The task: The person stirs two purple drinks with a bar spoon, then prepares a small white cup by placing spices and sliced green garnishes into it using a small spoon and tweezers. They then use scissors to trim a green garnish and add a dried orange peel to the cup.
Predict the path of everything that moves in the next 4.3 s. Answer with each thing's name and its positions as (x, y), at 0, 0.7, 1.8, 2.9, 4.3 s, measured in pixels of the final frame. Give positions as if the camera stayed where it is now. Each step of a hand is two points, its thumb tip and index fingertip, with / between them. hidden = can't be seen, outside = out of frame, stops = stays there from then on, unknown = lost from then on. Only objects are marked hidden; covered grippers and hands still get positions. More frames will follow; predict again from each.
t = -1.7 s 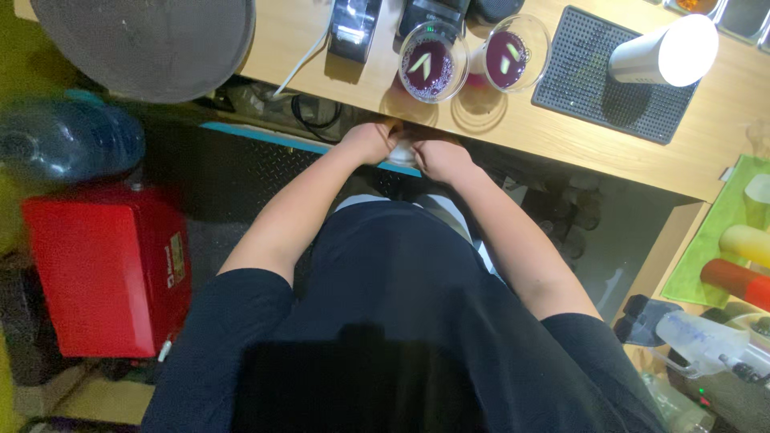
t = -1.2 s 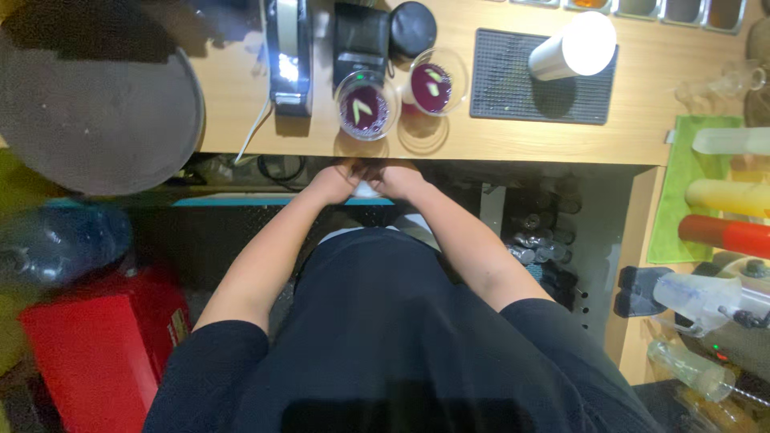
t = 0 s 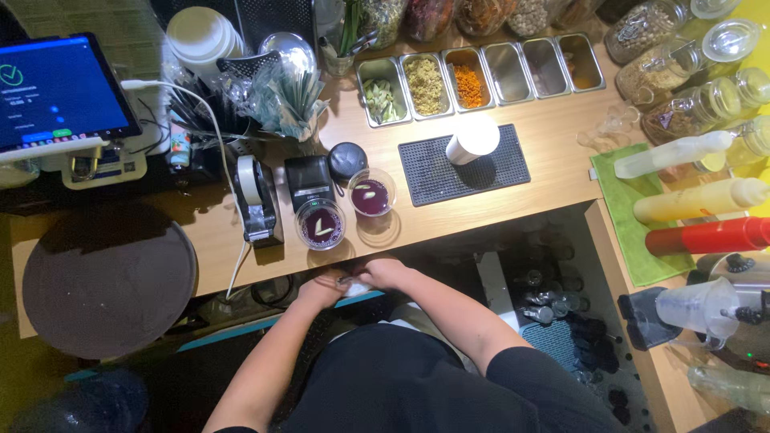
white paper cup: (473, 140) (473, 140) (473, 140) (473, 140) (462, 160)
white filter pouch: (355, 287) (379, 293) (483, 246) (477, 223) (476, 142)
left hand: (348, 285)/(347, 277) (382, 280)/(388, 262) (488, 231)/(480, 209) (491, 184)/(488, 195) (476, 181)/(456, 132)
right hand: (362, 282)/(357, 278) (410, 270)/(409, 267) (515, 210)/(501, 206) (517, 179)/(499, 209) (492, 148)/(488, 144)

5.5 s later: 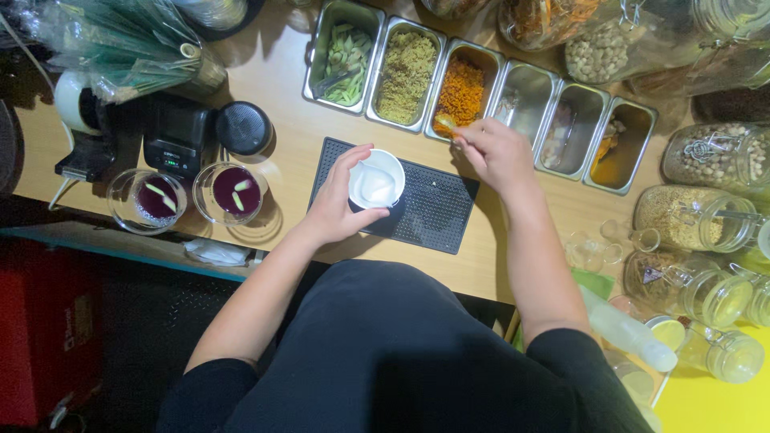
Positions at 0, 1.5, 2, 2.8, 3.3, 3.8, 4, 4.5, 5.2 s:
white paper cup: (375, 182) (367, 174) (380, 141) (372, 140) (364, 158) (365, 159) stops
white filter pouch: (375, 185) (375, 185) (383, 142) (371, 143) (365, 158) stops
small metal spoon: (450, 125) (415, 119) (461, 81) (415, 133) (412, 105) (416, 104) (415, 112) (427, 91) (403, 103)
left hand: (384, 214)/(366, 152) (381, 201)/(356, 144) (393, 166)/(372, 107) (385, 167)/(361, 109) (377, 187)/(354, 130) stops
right hand: (453, 147)/(452, 142) (416, 121)/(412, 117) (492, 80)/(479, 80) (446, 139)/(436, 136) (417, 99)/(418, 96) (412, 91)/(413, 94) (413, 105)/(412, 104) (423, 85)/(420, 84) (404, 96)/(407, 95)

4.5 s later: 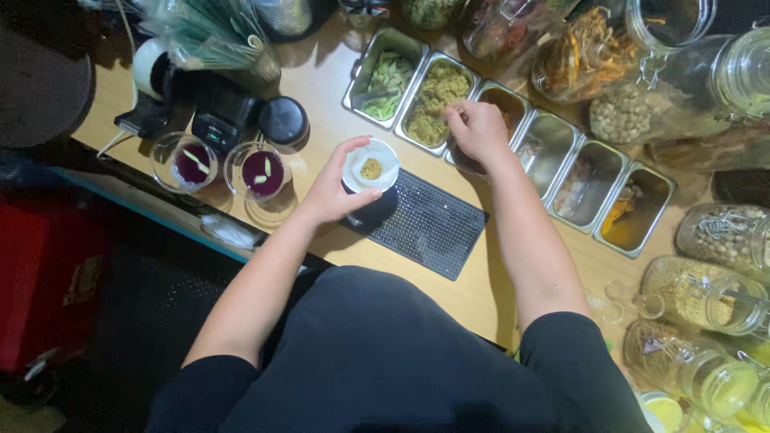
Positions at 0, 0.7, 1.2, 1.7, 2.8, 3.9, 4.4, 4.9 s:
white paper cup: (371, 170) (372, 164) (369, 160) (365, 152) (360, 155) stops
small metal spoon: (446, 117) (423, 123) (436, 118) (453, 124) (395, 167) (422, 114) (415, 127) (460, 103)
left hand: (376, 192)/(366, 137) (377, 187)/(368, 133) (375, 187)/(363, 131) (372, 179)/(362, 123) (367, 182)/(354, 125) (369, 182)/(358, 125) (369, 181)/(357, 125) (352, 144)/(360, 138)
right hand: (443, 109)/(441, 108) (425, 116)/(428, 116) (438, 115)/(435, 115) (488, 128)/(476, 124) (418, 179)/(411, 174) (421, 110)/(423, 111) (422, 129)/(421, 126) (482, 103)/(473, 102)

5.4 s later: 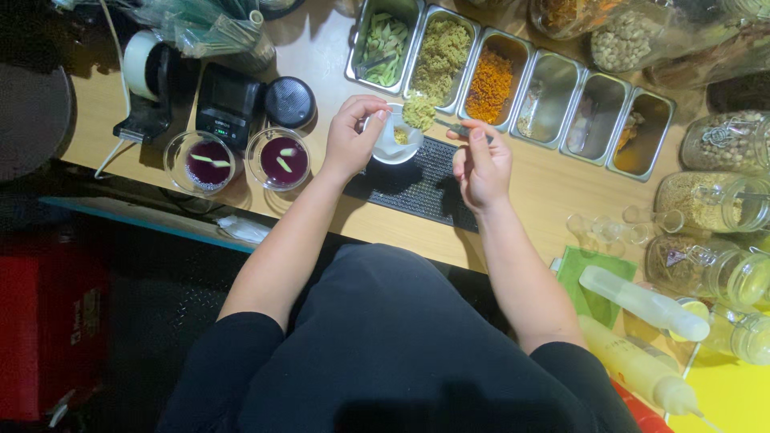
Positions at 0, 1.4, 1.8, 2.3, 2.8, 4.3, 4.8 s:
small metal spoon: (445, 121) (460, 97) (436, 92) (448, 80) (476, 91) (441, 88) (443, 87)
right hand: (480, 131)/(466, 125) (470, 78)/(465, 73) (436, 87)/(436, 87) (461, 68)/(455, 74) (509, 85)/(497, 87) (443, 91)/(444, 93) (445, 77)/(440, 78)

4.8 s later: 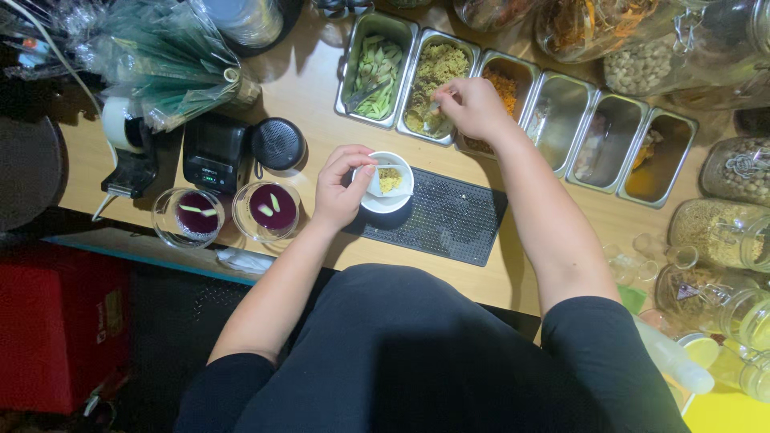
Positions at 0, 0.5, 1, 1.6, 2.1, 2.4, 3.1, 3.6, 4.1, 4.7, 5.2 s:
white paper cup: (386, 183) (386, 183) (384, 183) (386, 180) (381, 178) (384, 180) (380, 200) stops
white filter pouch: (387, 180) (387, 181) (385, 180) (387, 178) (383, 176) (384, 178) (381, 198) stops
small metal spoon: (434, 112) (427, 114) (443, 100) (460, 141) (413, 183) (444, 148) (408, 102) (424, 102) (440, 101) stops
metal tweezers: (366, 94) (366, 94) (366, 94) (366, 94) (366, 94) (366, 94) (366, 94) (374, 73) (392, 67) (385, 66) (439, 138)
left hand: (371, 170)/(373, 165) (370, 169)/(373, 164) (370, 170)/(372, 164) (374, 164)/(375, 156) (369, 160)/(372, 155) (372, 166)/(372, 154) (382, 214)/(367, 173) (383, 212)/(369, 175) stops
right hand: (435, 102)/(431, 101) (425, 111)/(425, 112) (457, 89)/(450, 93) (495, 143)/(481, 141) (429, 206)/(421, 200) (469, 172)/(460, 165) (396, 106)/(392, 95) (378, 88)/(370, 68) (396, 70)/(394, 55) (392, 68)/(393, 54) (462, 124)/(459, 112)

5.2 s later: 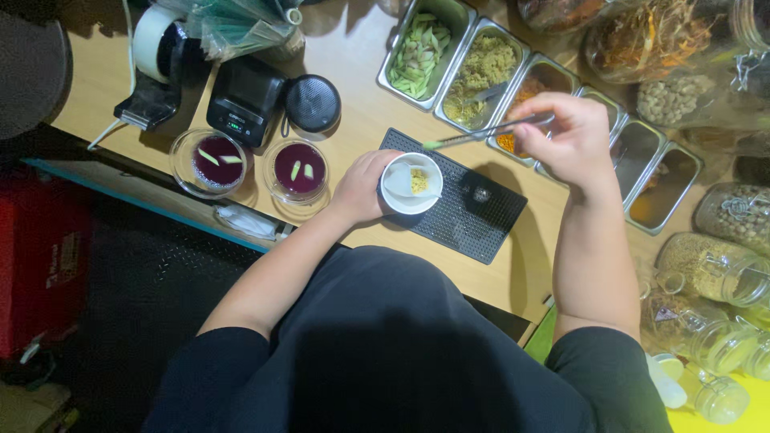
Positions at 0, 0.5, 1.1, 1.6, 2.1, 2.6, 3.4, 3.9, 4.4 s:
metal tweezers: (484, 132) (469, 75) (460, 55) (476, 152) (441, 46) (445, 39) (449, 42) (489, 147) (452, 63)
right hand: (515, 123)/(514, 111) (486, 82)/(491, 65) (469, 54)/(474, 39) (501, 155)/(499, 141) (449, 54)/(455, 40) (446, 39)/(454, 30) (447, 42)/(453, 32) (519, 138)/(517, 130) (459, 78)/(466, 54)

